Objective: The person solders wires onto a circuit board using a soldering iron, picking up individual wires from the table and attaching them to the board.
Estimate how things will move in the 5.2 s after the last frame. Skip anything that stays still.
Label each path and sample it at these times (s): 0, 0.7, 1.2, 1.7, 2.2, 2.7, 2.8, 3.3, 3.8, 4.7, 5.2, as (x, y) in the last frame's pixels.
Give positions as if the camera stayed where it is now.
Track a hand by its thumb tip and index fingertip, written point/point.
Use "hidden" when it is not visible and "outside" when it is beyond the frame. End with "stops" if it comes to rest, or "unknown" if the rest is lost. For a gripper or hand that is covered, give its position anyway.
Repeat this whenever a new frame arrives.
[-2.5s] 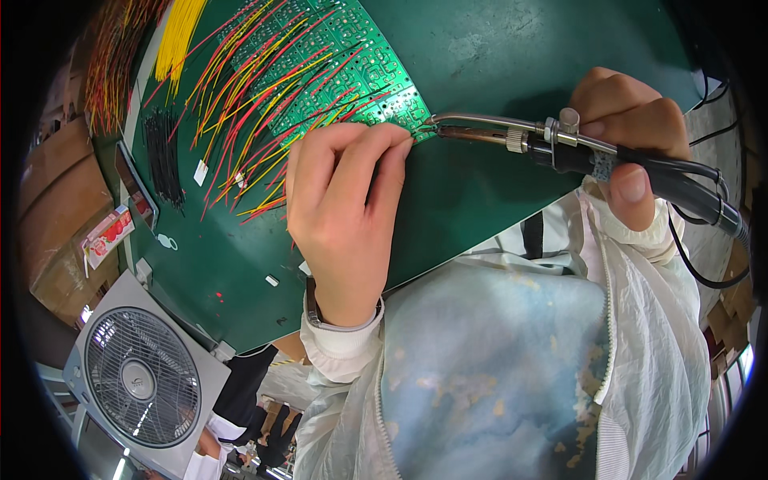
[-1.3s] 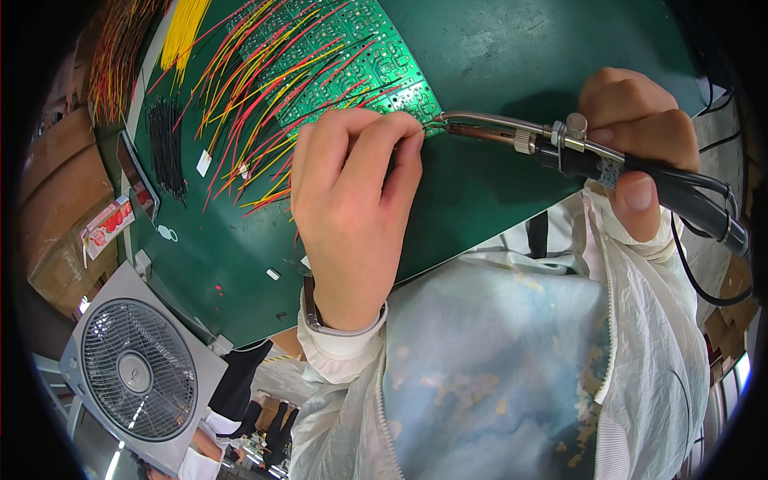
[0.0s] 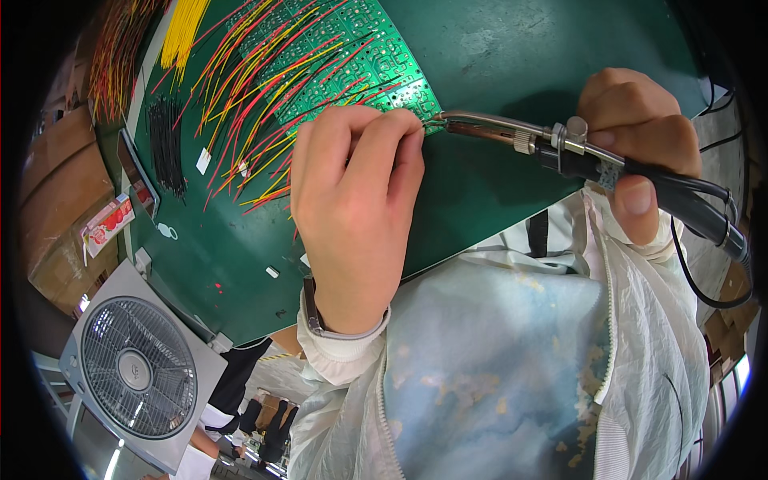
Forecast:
soldering iron with solder feed tube: hidden (600, 169) (647, 85) (636, 33) (636, 31) (628, 33) (627, 37) (620, 33) (614, 25) outside outside
yellow wire: hidden hidden hidden hidden hidden hidden hidden (226, 6) outside (261, 27) (276, 19)

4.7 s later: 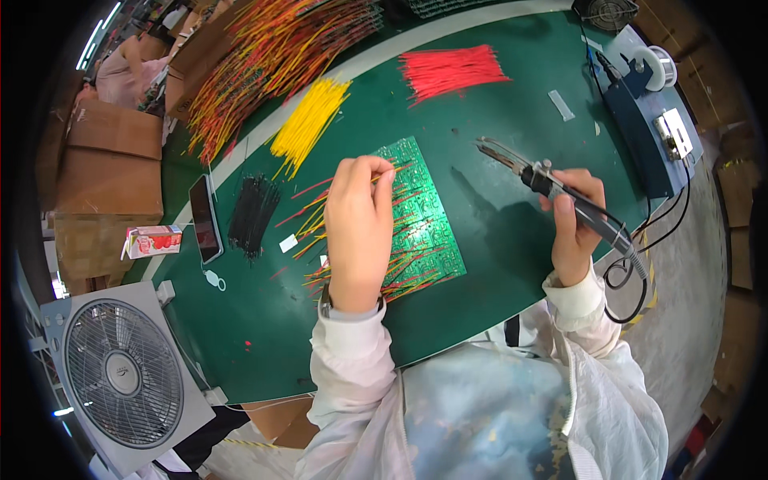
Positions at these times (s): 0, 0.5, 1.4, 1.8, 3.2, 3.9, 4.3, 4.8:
soldering iron with solder feed tube: (552, 188) (510, 165) (521, 181) (516, 181) (503, 181) stops
yellow wire: (377, 178) (382, 177) (391, 175) hidden (399, 173) stops
left hand: (390, 175)/(385, 171) (405, 159)/(401, 155) (407, 166)/(403, 162) unknown
right hand: (555, 195)/(558, 177) (509, 164)/(513, 153) (546, 183)/(537, 154) (544, 188)/(538, 154) (517, 191)/(519, 160) stops

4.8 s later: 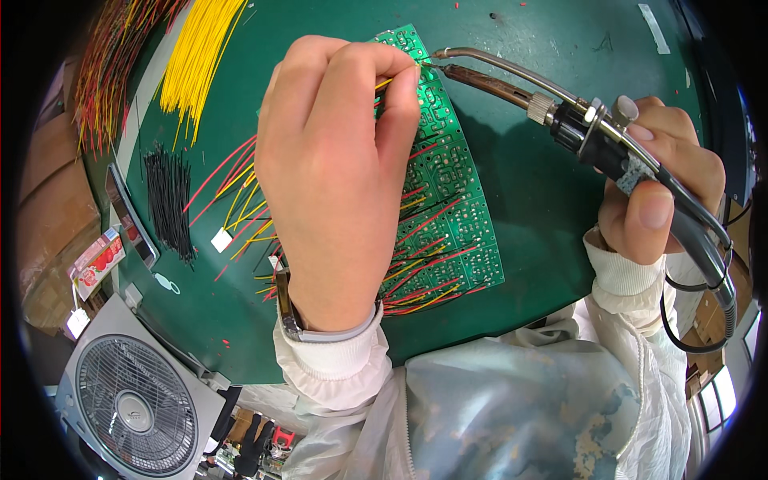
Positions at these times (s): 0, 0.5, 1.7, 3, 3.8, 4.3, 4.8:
soldering iron with solder feed tube: (607, 151) (604, 152) (624, 125) (612, 207) (614, 215) (608, 213) (605, 213)
yellow wire: (382, 85) (382, 86) (316, 108) stops
yellow wire: hidden hidden (213, 38) (397, 151) stops
left hand: (390, 73)/(387, 63) (386, 75)/(388, 65) (220, 19)/(210, 26) (412, 141)/(414, 132) (409, 144)/(411, 136) unknown
right hand: (644, 200)/(637, 112) (640, 210)/(634, 120) (618, 116)/(622, 107) (628, 228)/(637, 189) (632, 246)/(645, 195) (642, 252)/(637, 182) (634, 252)/(632, 185)

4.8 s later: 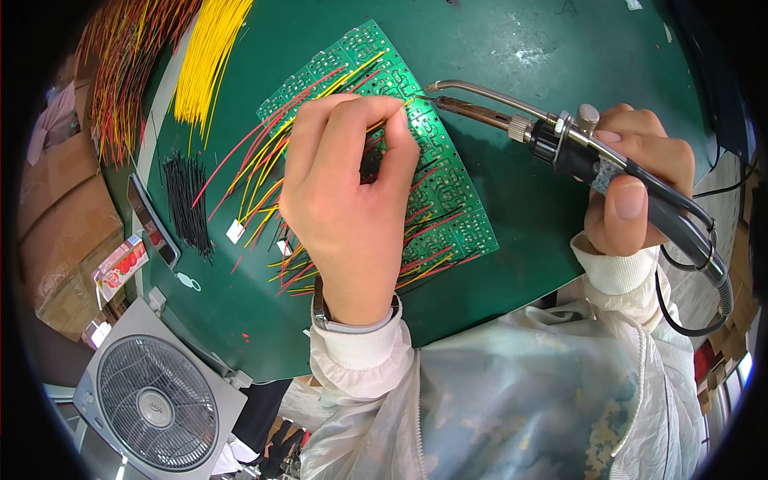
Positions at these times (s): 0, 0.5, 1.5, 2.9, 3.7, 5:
soldering iron with solder feed tube: (582, 160) (581, 162) (595, 156) (588, 147) (613, 167) (606, 195)
yellow wire: (372, 125) (371, 125) (381, 122) (319, 168) stops
yellow wire: hidden hidden hidden (186, 89) (376, 178) (382, 177)
right hand: (617, 192)/(610, 131) (611, 202)/(612, 136) (636, 181)/(625, 116) (609, 159)/(614, 130) (645, 184)/(635, 143) (632, 212)/(637, 171)

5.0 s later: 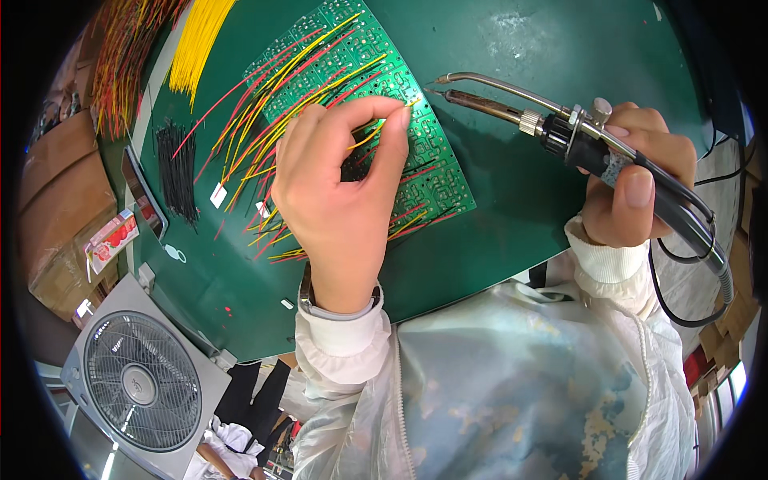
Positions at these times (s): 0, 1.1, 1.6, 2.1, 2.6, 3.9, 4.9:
soldering iron with solder feed tube: (593, 155) (577, 158) (585, 163) (596, 157) (594, 153) (603, 212) (596, 214)
yellow wire: (362, 140) (361, 140) (361, 141) (341, 138) (339, 149) stops
left hand: (400, 122)/(389, 117) (396, 121)/(385, 116) (396, 120)/(384, 116) (378, 117)/(359, 92) (261, 142)/(281, 118) (411, 163)/(408, 154) (413, 169)/(415, 157)
right hand: (621, 170)/(626, 133) (608, 185)/(605, 129) (614, 201)/(611, 137) (634, 180)/(625, 124) (627, 173)/(630, 133) (635, 243)/(630, 190) (622, 249)/(626, 186)

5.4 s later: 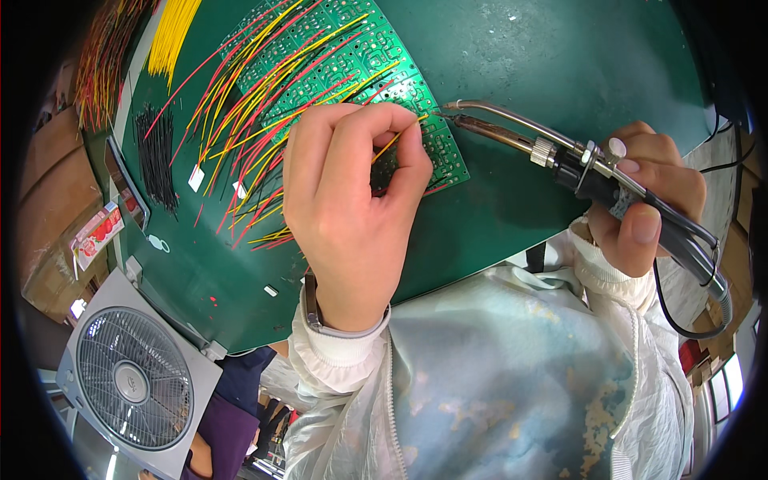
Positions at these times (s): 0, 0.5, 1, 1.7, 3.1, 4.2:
soldering iron with solder feed tube: (601, 188) (594, 202) (593, 202) (626, 213) (610, 202) (603, 193)
yellow wire: (383, 150) (386, 150) (391, 151) (395, 145) (415, 134) (411, 136)
left hand: (400, 143)/(401, 125) (396, 130)/(398, 119) (400, 144)/(404, 128) (395, 133)/(397, 123) (411, 143)/(419, 133) (402, 140)/(415, 128)
right hand: (631, 230)/(635, 161) (624, 275)/(627, 185) (622, 275)/(625, 174) (662, 275)/(668, 198) (624, 225)/(637, 178) (614, 214)/(634, 174)

